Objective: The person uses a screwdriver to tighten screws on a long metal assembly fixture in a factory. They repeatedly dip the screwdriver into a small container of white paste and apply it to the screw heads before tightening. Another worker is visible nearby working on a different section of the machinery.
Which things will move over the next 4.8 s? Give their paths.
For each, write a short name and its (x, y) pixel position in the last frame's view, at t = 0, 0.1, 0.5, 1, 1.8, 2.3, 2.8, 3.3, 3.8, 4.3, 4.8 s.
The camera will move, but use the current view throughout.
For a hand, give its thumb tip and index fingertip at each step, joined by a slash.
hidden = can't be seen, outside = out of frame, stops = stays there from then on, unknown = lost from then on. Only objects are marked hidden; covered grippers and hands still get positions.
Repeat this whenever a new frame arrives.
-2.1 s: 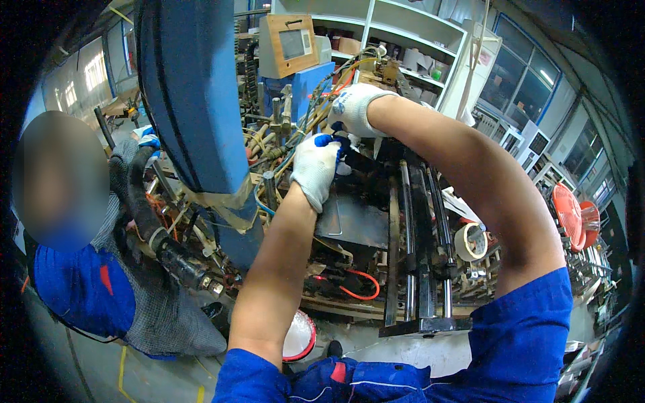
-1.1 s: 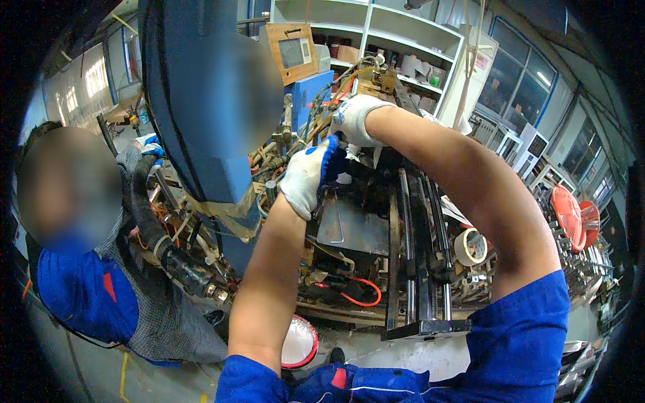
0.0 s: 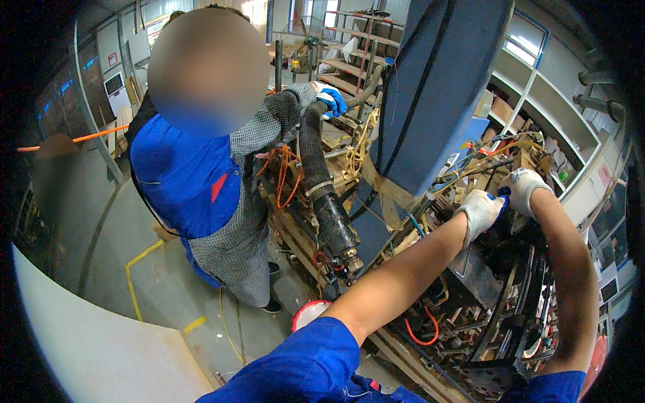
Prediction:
thin metal screwdriver-like hex tool: (495, 195) (489, 194) (488, 186) (487, 176) (481, 172) (486, 176) stops
left hand: (502, 201)/(492, 210) (501, 206)/(493, 210) (484, 193)/(478, 194) (500, 196)/(492, 200) (491, 206)/(487, 202) (493, 203)/(489, 203) (499, 201)/(495, 209) (496, 201)/(487, 211) (500, 204)/(497, 204) (500, 205)/(499, 205) (490, 194)/(482, 210)
right hand: (507, 198)/(499, 190) (510, 199)/(500, 190) (494, 189)/(490, 184) (512, 198)/(507, 188) (502, 197)/(501, 190) (506, 198)/(503, 189) (510, 196)/(505, 189) (511, 195)/(508, 185) (509, 198)/(506, 189) (509, 191)/(503, 181) (498, 193)/(496, 184)

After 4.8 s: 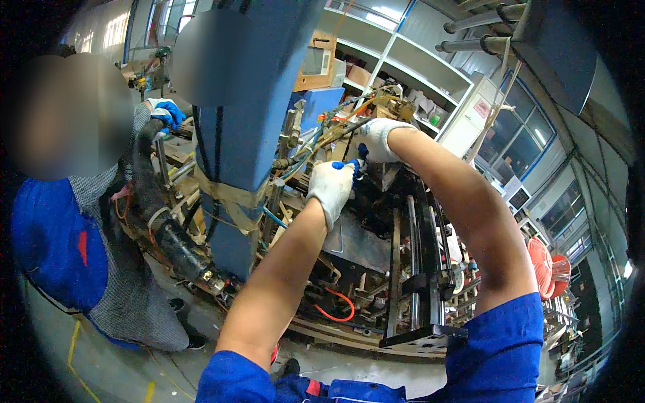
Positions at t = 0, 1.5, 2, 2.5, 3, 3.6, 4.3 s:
thin metal screwdriver-like hex tool: (349, 148) (352, 138) (354, 150) (343, 153) (349, 148) (357, 142) (362, 141)
left hand: (361, 161)/(357, 179) (368, 166)/(365, 164) (370, 168)/(365, 179) (351, 166)/(344, 176) (353, 155)/(354, 165) (358, 168)/(354, 168) (360, 164)/(359, 159)
right hand: (371, 158)/(368, 150) (378, 155)/(375, 148) (386, 158)/(382, 150) (440, 204)/(440, 168) (432, 359)/(436, 301) (451, 343)/(441, 302) (406, 363)/(420, 319)

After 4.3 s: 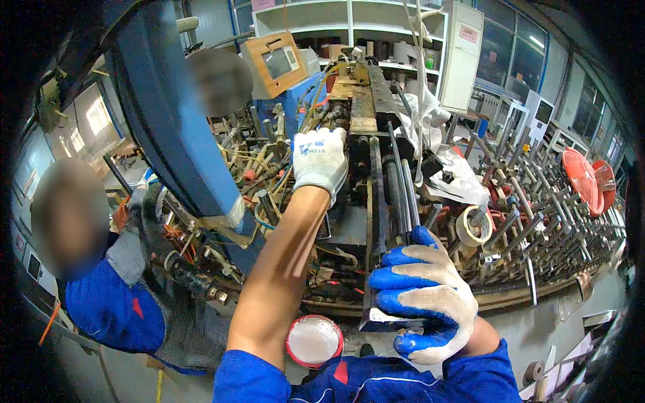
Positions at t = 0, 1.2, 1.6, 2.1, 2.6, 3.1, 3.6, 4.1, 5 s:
thin metal screwdriver-like hex tool: (331, 122) (325, 128) (326, 127) (319, 134) (317, 128) (333, 142) (338, 144) (326, 142) (311, 133)
left hand: (337, 144)/(336, 140) (326, 133)/(344, 140) (341, 140)/(346, 146) (327, 149)/(328, 154) (342, 142)/(340, 147) (341, 142)/(344, 158) (343, 162)/(347, 147) (323, 143)/(328, 142) (319, 136)/(330, 144)
right hand: (392, 347)/(384, 300) (399, 350)/(397, 299) (401, 354)/(398, 297) (362, 156)/(345, 126) (347, 119)/(337, 116) (349, 129)/(347, 125) (347, 132)/(344, 125) (336, 136)/(332, 127) (333, 132)/(330, 127)

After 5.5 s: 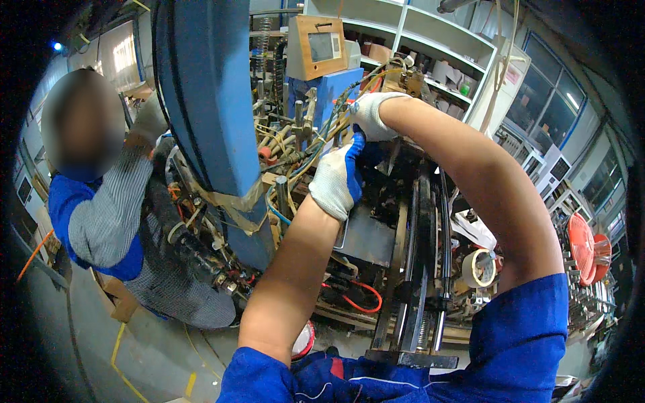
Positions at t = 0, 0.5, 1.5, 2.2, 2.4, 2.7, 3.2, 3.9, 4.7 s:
left hand: (378, 161)/(381, 144) (365, 148)/(363, 157) (362, 154)/(360, 146) (334, 130)/(342, 138) (329, 122)/(353, 129) (350, 148)/(360, 136) (364, 152)/(365, 149) (362, 165)/(352, 150) (362, 150)/(360, 148)
right hand: (371, 138)/(368, 129) (370, 139)/(368, 134) (364, 138)/(364, 129) (336, 127)/(326, 121) (334, 128)/(323, 119) (348, 133)/(338, 125) (363, 136)/(363, 128) (374, 136)/(361, 126) (418, 124)/(417, 106)

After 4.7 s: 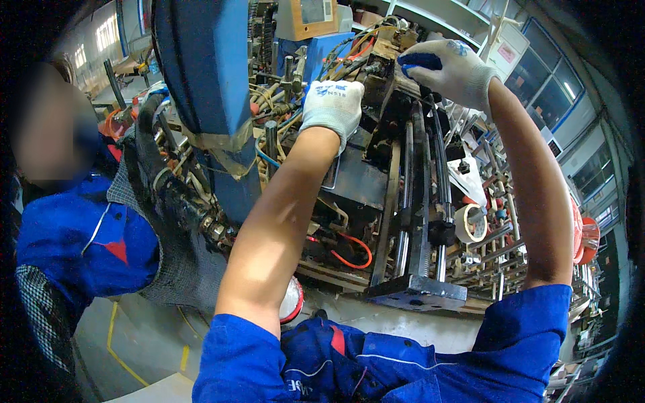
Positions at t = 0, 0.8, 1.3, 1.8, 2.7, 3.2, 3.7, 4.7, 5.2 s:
thin metal screwdriver-like hex tool: (348, 81) (355, 74) (360, 72) (363, 73) (360, 71) (370, 75) (360, 82) (360, 65) (356, 56)
left hand: (354, 97)/(352, 96) (347, 87)/(346, 86) (353, 85)/(352, 85) (356, 93)/(352, 97) (350, 87)/(347, 89) (358, 98)/(356, 100) (369, 84)/(360, 92) (361, 86)/(354, 76) (368, 82)/(359, 71)
right hand: (410, 72)/(410, 57) (405, 86)/(406, 76) (406, 86)/(406, 76) (407, 85)/(406, 75) (404, 86)/(404, 77) (402, 86)/(401, 74) (379, 74)/(363, 68) (372, 72)/(365, 63) (367, 68)/(350, 58)

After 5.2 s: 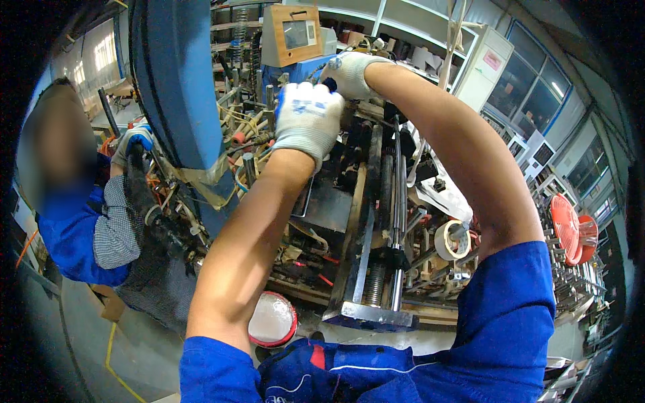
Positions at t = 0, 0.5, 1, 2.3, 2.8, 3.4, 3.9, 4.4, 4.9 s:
thin metal screwdriver-like hex tool: (322, 84) (314, 88) (312, 89) (319, 98) (338, 95) (332, 98) (327, 94) (321, 89) (340, 94)
left hand: (335, 109)/(327, 98) (319, 106)/(313, 102) (317, 95)/(309, 106) (321, 100)/(312, 106) (340, 99)/(333, 114) (341, 98)/(331, 112) (345, 103)/(342, 100) (339, 91)/(341, 103) (329, 104)/(321, 116)
right hand: (336, 94)/(319, 85) (336, 94)/(326, 86) (335, 87)/(325, 84) (343, 94)/(335, 90) (354, 94)/(346, 90) (362, 91)/(353, 85) (353, 91)/(342, 87) (348, 92)/(343, 86) (348, 91)/(341, 84)

